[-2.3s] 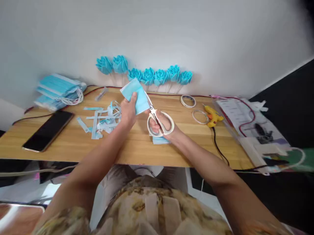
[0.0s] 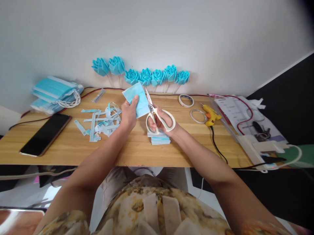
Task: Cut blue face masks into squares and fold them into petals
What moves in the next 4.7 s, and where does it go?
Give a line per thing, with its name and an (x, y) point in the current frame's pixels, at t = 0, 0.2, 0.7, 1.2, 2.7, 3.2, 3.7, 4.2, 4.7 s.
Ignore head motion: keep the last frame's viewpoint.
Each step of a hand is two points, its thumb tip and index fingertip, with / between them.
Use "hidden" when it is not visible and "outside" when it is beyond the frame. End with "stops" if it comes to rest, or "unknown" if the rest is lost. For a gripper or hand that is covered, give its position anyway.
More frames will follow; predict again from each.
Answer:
left hand: (138, 94)/(138, 97) (141, 95)/(140, 99) (143, 97)/(141, 100) (142, 97)/(141, 99) (133, 90)/(134, 98) (130, 89)/(131, 97) (128, 88)/(130, 97) (129, 89)/(131, 96) (133, 90)/(133, 98)
right hand: (157, 106)/(146, 111) (156, 105)/(147, 111) (158, 105)/(145, 107) (158, 107)/(144, 103) (156, 109)/(142, 110) stops

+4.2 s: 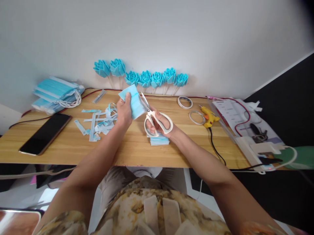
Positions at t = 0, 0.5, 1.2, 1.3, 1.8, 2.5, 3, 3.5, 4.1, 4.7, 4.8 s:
left hand: (129, 90)/(131, 96) (133, 91)/(133, 99) (132, 90)/(133, 99) (130, 90)/(132, 97) (128, 90)/(130, 97) (131, 91)/(131, 99) (134, 92)/(133, 99) stops
right hand: (154, 110)/(140, 111) (155, 108)/(140, 110) (154, 110)/(141, 106) (155, 110)/(141, 108) (155, 111)/(140, 109) (155, 109)/(140, 109) (155, 111)/(140, 106) (155, 110)/(139, 109) (155, 110)/(139, 111) (156, 104)/(142, 112) (156, 104)/(141, 111)

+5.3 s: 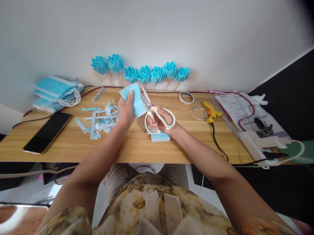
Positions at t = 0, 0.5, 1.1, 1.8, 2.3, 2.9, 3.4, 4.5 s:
left hand: (132, 88)/(132, 95) (129, 86)/(130, 94) (131, 88)/(132, 95) (133, 88)/(132, 95) (137, 90)/(134, 92) (137, 91)/(133, 92) (129, 85)/(131, 95) (128, 87)/(130, 94)
right hand: (155, 102)/(147, 114) (156, 108)/(141, 106) (153, 107)/(140, 106) (154, 106)/(140, 104) (157, 106)/(140, 105) (154, 106)/(141, 101) (156, 105)/(144, 108) (156, 105)/(140, 105)

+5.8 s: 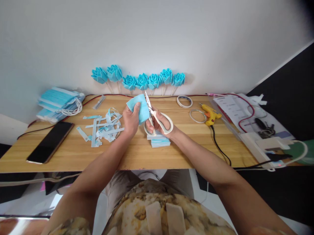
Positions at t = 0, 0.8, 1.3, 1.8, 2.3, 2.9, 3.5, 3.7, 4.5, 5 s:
white-handled scissors: (154, 116) (154, 116) (153, 116) (153, 115) (155, 114) (156, 113) (179, 119) (185, 126) (188, 126) (188, 126)
blue face mask piece: (139, 108) (139, 108) (139, 108) (139, 108) (141, 109) (141, 109) (135, 106) (142, 109) (154, 99) (155, 103)
left hand: (140, 101)/(138, 108) (141, 102)/(138, 109) (140, 102)/(139, 109) (141, 102)/(139, 108) (145, 104)/(143, 109) (143, 103)/(141, 107) (136, 97)/(134, 102) (144, 101)/(142, 105) (146, 104)/(142, 111) (147, 106)/(143, 104)
right hand: (157, 110)/(141, 109) (158, 110)/(142, 105) (157, 112)/(143, 103) (158, 110)/(141, 108) (160, 108)/(146, 107) (160, 109)/(147, 106) (181, 121)/(177, 111) (185, 126)/(185, 116) (166, 88)/(168, 95) (166, 96)/(167, 100)

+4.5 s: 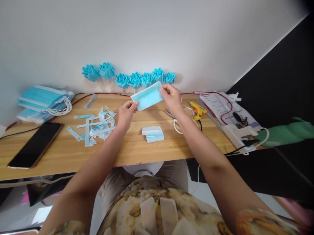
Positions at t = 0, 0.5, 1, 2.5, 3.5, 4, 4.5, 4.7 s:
blue face mask piece: (148, 97) (149, 100) (145, 104) (145, 107) (155, 103) (140, 106) (145, 110) (147, 111)
left hand: (140, 101)/(137, 108) (141, 103)/(138, 102) (137, 100)/(135, 104) (139, 100)/(133, 105) (140, 103)/(139, 109) (140, 101)/(141, 104) (148, 108)/(146, 110) (151, 110)/(149, 112)
right hand: (159, 86)/(161, 92) (159, 93)/(159, 98) (155, 100)/(155, 100) (154, 101)/(157, 108) (159, 99)/(159, 100) (146, 115)/(139, 117) (149, 109)/(146, 110) (149, 108)/(147, 109)

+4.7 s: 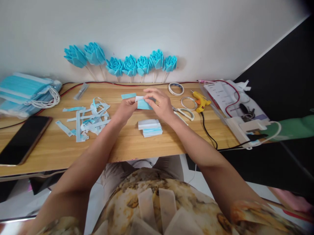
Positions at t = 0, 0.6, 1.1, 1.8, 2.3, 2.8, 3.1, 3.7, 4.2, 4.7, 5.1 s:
left hand: (147, 101)/(145, 104) (147, 100)/(144, 102) (140, 94)/(138, 97) (143, 98)/(140, 101) (143, 101)/(143, 102) (142, 97)/(139, 97) (140, 96)/(137, 97) (139, 94)/(137, 96) (142, 97)/(139, 98) (139, 93)/(135, 99) (142, 96)/(138, 100)
right hand: (146, 99)/(143, 100) (145, 98)/(144, 95) (149, 93)/(145, 92) (150, 92)/(151, 97) (145, 98)/(146, 100) (146, 99)/(147, 99) (148, 98)/(150, 100) (147, 96)/(147, 98) (144, 100)/(145, 99) (142, 98)/(148, 102) (146, 95)/(151, 101)

